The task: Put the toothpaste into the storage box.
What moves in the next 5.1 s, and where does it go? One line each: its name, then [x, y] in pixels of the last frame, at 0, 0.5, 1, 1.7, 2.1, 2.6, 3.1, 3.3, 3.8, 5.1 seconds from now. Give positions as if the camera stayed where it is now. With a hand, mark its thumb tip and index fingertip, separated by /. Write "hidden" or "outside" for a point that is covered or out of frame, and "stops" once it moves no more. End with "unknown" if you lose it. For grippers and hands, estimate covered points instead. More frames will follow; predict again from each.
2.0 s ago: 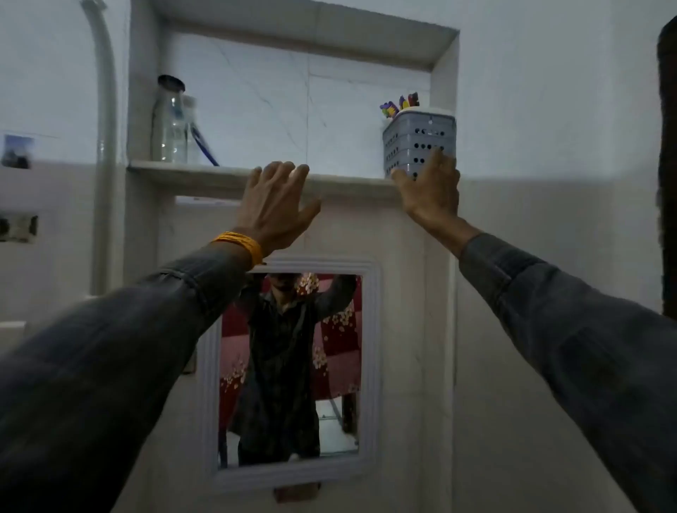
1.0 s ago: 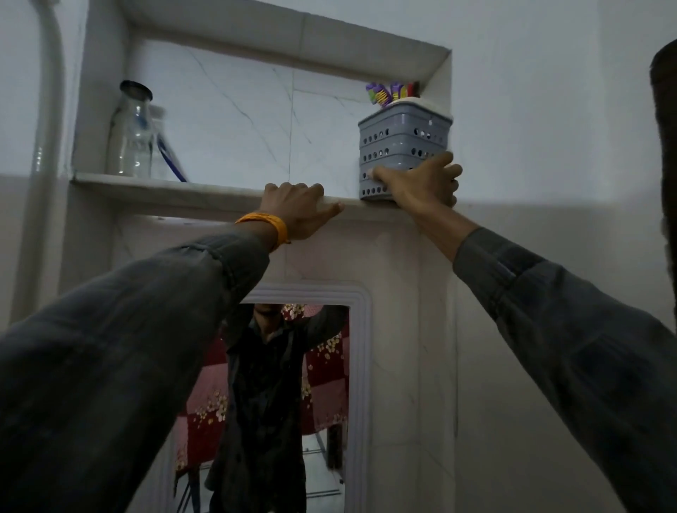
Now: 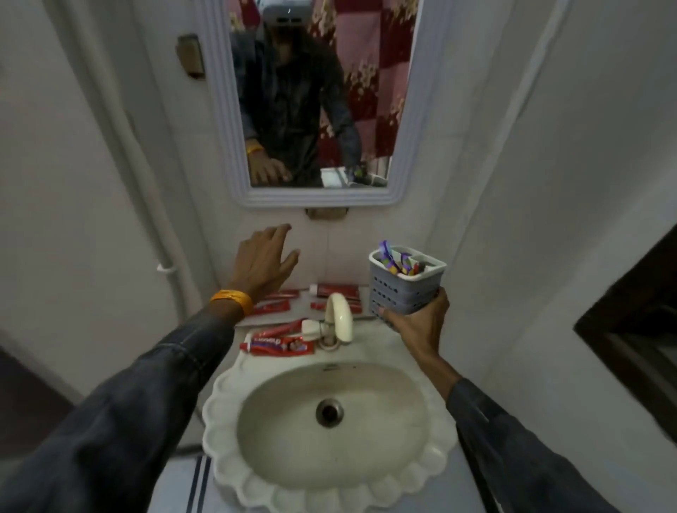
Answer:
gray perforated storage box: [405, 283] [386, 321] [387, 326] [384, 325] [381, 324] stops
large red Colgate toothpaste tube: [279, 347] [279, 347] [292, 351] [295, 259] [364, 278] [363, 298] stops
small red toothpaste tube: [279, 329] [279, 329] [279, 329] [279, 329] [279, 329] [279, 329] [279, 329] [279, 329] [280, 300] hidden
left hand: [298, 249]/[287, 225] [278, 343]/[276, 334] [287, 352]/[289, 333] [295, 264]/[287, 261] [361, 276]/[354, 276] [357, 289]/[353, 287] [346, 282]/[340, 282] [285, 315]/[284, 307] [274, 323]/[265, 318] [292, 301]/[289, 296]
right hand: [376, 309]/[426, 291] [358, 346]/[400, 323] [366, 349]/[400, 326] [356, 347]/[397, 321] [350, 337]/[397, 326] [350, 355]/[392, 333] [353, 350]/[392, 328] stops

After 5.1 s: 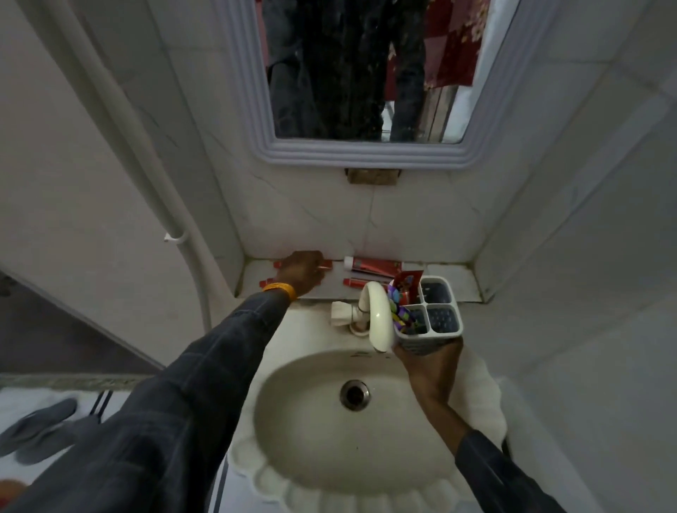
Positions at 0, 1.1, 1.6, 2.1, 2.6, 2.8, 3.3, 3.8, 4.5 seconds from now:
red toothpaste tube with white cap: [373, 267] [391, 212] [458, 237] [451, 260] [435, 288] stops
small red toothpaste tube: [362, 283] [362, 283] hidden hidden hidden hidden [380, 285] [366, 252] [450, 255]
left hand: [324, 276]/[321, 268] [400, 233]/[388, 207] [471, 244]/[453, 228] [461, 262]/[452, 248] [433, 263]/[433, 267] [439, 258]/[421, 257] [359, 297]/[358, 286] [359, 269]/[352, 265] [446, 279]/[445, 261]

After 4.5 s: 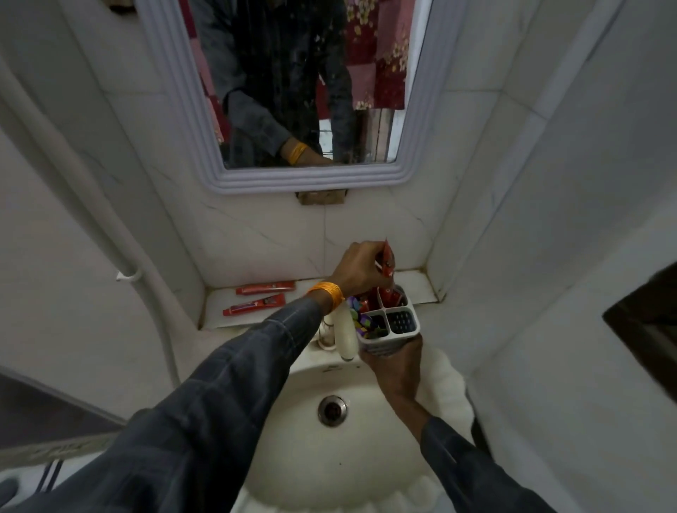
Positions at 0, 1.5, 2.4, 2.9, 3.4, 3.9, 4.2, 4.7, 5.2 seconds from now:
gray perforated storage box: [386, 317] [377, 320] [381, 322] [379, 324] [379, 323] [380, 328] [379, 330] [382, 333] [379, 313]
small red toothpaste tube: [255, 306] [274, 274] [397, 326] stops
small red toothpaste tube: [267, 288] [267, 288] [267, 288] [266, 292] [278, 268] [387, 299] [391, 314] [394, 323] [392, 316]
left hand: [389, 284]/[386, 268] [288, 276]/[275, 269] [364, 278]/[359, 278] [259, 305]/[259, 289] [288, 273]/[277, 268] [390, 319]/[387, 302] [387, 322]/[384, 311] [390, 312]/[390, 300] [350, 269]/[339, 258]
right hand: [354, 351]/[401, 325] [342, 348]/[385, 327] [347, 356]/[388, 327] [342, 355]/[391, 323] [345, 358]/[391, 327] [344, 358]/[392, 330] [345, 359]/[395, 332] [350, 356]/[385, 333] [346, 346]/[396, 321]

